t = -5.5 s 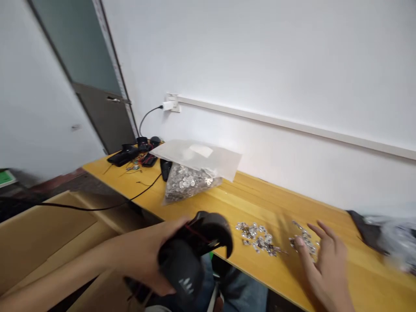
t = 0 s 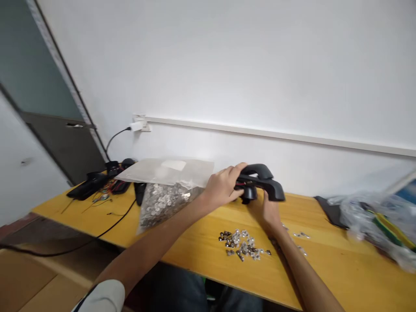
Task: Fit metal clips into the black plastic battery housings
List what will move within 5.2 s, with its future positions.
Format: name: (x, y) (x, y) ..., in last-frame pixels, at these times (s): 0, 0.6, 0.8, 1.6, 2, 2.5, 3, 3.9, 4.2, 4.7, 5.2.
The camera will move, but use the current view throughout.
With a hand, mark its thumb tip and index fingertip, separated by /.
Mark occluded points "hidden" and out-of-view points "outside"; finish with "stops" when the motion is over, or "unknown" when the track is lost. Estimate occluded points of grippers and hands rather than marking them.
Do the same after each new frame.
bunch of black plastic housings: (257, 183) (245, 186) (242, 186) (235, 187) stops
black plastic battery housing: hidden hidden hidden (254, 194) (260, 193) (248, 199) (232, 196) (223, 187) (224, 188) (221, 186) (229, 189)
small metal clip: hidden hidden hidden hidden hidden hidden hidden (242, 222) (230, 214) (238, 199) (239, 200)
left hand: (240, 188)/(244, 166) (232, 187)/(237, 173) (237, 200)/(236, 176) (227, 193)/(230, 180) (223, 196)/(231, 181) (235, 183)/(245, 202) (232, 202)/(231, 203) (228, 203)/(226, 192) (227, 204)/(226, 191) (225, 198)/(224, 190) (232, 202)/(230, 195)
right hand: (265, 191)/(261, 184) (250, 192)/(249, 184) (251, 197)/(247, 189) (260, 197)/(262, 186) (267, 194)/(268, 185) (259, 195)/(257, 186) (251, 218)/(251, 215) (243, 218)/(242, 221) (230, 214)/(230, 216) (239, 196)/(239, 197) (242, 196)/(242, 197)

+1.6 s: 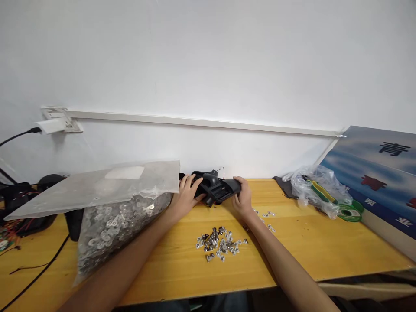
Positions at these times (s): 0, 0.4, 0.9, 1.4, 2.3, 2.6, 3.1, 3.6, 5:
black plastic battery housing: (227, 189) (232, 187) (222, 196) (205, 196) (195, 188) (195, 189) (192, 188) (201, 190) (204, 190)
small metal clip: hidden hidden hidden hidden (218, 222) (206, 217) (211, 199) (213, 199) (209, 210)
left hand: (200, 194)/(201, 179) (196, 199)/(202, 181) (206, 183)/(218, 201) (205, 203)/(206, 203) (201, 205)/(198, 193) (200, 206)/(198, 192) (198, 200)/(196, 192) (206, 204)/(203, 196) (208, 212)/(205, 196)
right hand: (233, 190)/(233, 179) (238, 186)/(238, 178) (231, 189)/(228, 181) (226, 215)/(226, 211) (219, 217)/(218, 221) (206, 216)/(206, 218) (212, 195)/(213, 196) (215, 195)/(215, 196) (211, 211)/(211, 211)

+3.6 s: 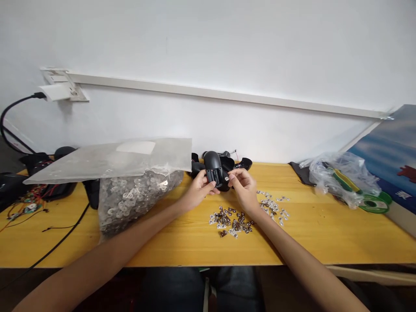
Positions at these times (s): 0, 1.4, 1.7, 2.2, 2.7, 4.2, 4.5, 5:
black plastic battery housing: (213, 168) (214, 168) (213, 168) (208, 169) (205, 171) (204, 172) (204, 169) (264, 143)
small metal clip: (227, 178) (221, 188) hidden hidden hidden hidden hidden hidden
left hand: (219, 182)/(215, 174) (221, 190)/(217, 174) (221, 190)/(218, 174) (215, 181)/(217, 178) (219, 186)/(219, 188) (221, 186)/(221, 189) (216, 183)/(216, 184) (219, 196)/(223, 181)
right hand: (230, 173)/(229, 174) (223, 189)/(224, 190) (223, 190)/(224, 191) (225, 184)/(226, 186) (223, 188)/(218, 188) (226, 185)/(219, 185) (226, 183)/(226, 175) (253, 157)/(267, 146)

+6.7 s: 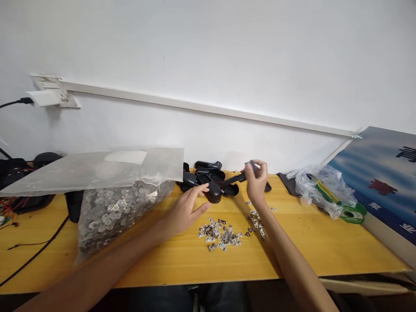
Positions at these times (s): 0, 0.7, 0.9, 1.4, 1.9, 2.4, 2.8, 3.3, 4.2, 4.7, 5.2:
black plastic battery housing: (242, 177) (202, 173) (204, 172) (208, 172) (204, 179) (205, 182) (207, 184) (205, 184) (202, 181) (199, 184) (196, 185)
left hand: (207, 204)/(208, 186) (192, 180)/(191, 192) (190, 177)/(189, 194) (206, 190)/(207, 188) (208, 200)/(211, 191) (210, 202)/(212, 190) (209, 201)/(213, 196) (206, 194)/(210, 190) (211, 194)/(212, 202) (212, 197)/(213, 206) (213, 196)/(215, 204)
right hand: (244, 164)/(251, 163) (213, 218)/(210, 221) (215, 219)/(210, 223) (211, 196)/(211, 198) (208, 195)/(212, 196) (215, 202)/(216, 202) (214, 204)/(218, 204) (215, 205)/(222, 206) (219, 196)/(212, 201) (221, 198)/(214, 201) (222, 196)/(217, 201)

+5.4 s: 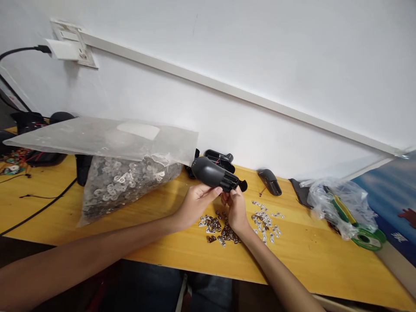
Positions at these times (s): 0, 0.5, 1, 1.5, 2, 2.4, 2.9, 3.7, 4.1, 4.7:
black plastic battery housing: (214, 174) (213, 174) (222, 175) (292, 173) (280, 183) (280, 186) stops
black plastic battery housing: hidden hidden hidden (234, 183) (234, 183) (234, 183) (250, 185) (217, 168) (215, 168) (214, 164)
small metal clip: hidden hidden hidden hidden hidden hidden hidden hidden (220, 215) (218, 184)
left hand: (223, 189)/(224, 195) (219, 188)/(221, 191) (217, 187)/(217, 193) (222, 226)/(227, 203) (214, 199)/(217, 190) (212, 197)/(216, 187) (214, 201)/(219, 181) (210, 177)/(212, 180) (212, 181)/(214, 178) (214, 186)/(216, 180)
right hand: (229, 188)/(226, 194) (228, 189)/(223, 196) (213, 198)/(229, 170) (288, 181)/(294, 175) (272, 185)/(278, 176) (235, 194)/(237, 181) (264, 181)/(261, 180) (226, 200)/(227, 203) (219, 213)/(215, 216) (220, 184)/(221, 184)

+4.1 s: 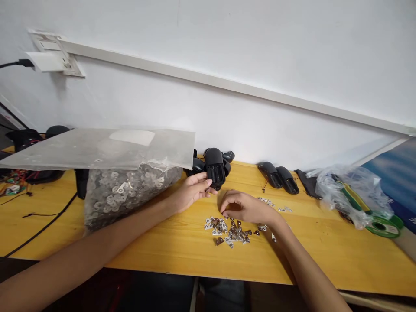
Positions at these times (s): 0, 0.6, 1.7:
small metal clip: (224, 216) (220, 185) (215, 188)
right hand: (224, 214)/(220, 217) (222, 184)/(223, 184) (217, 185)/(219, 186)

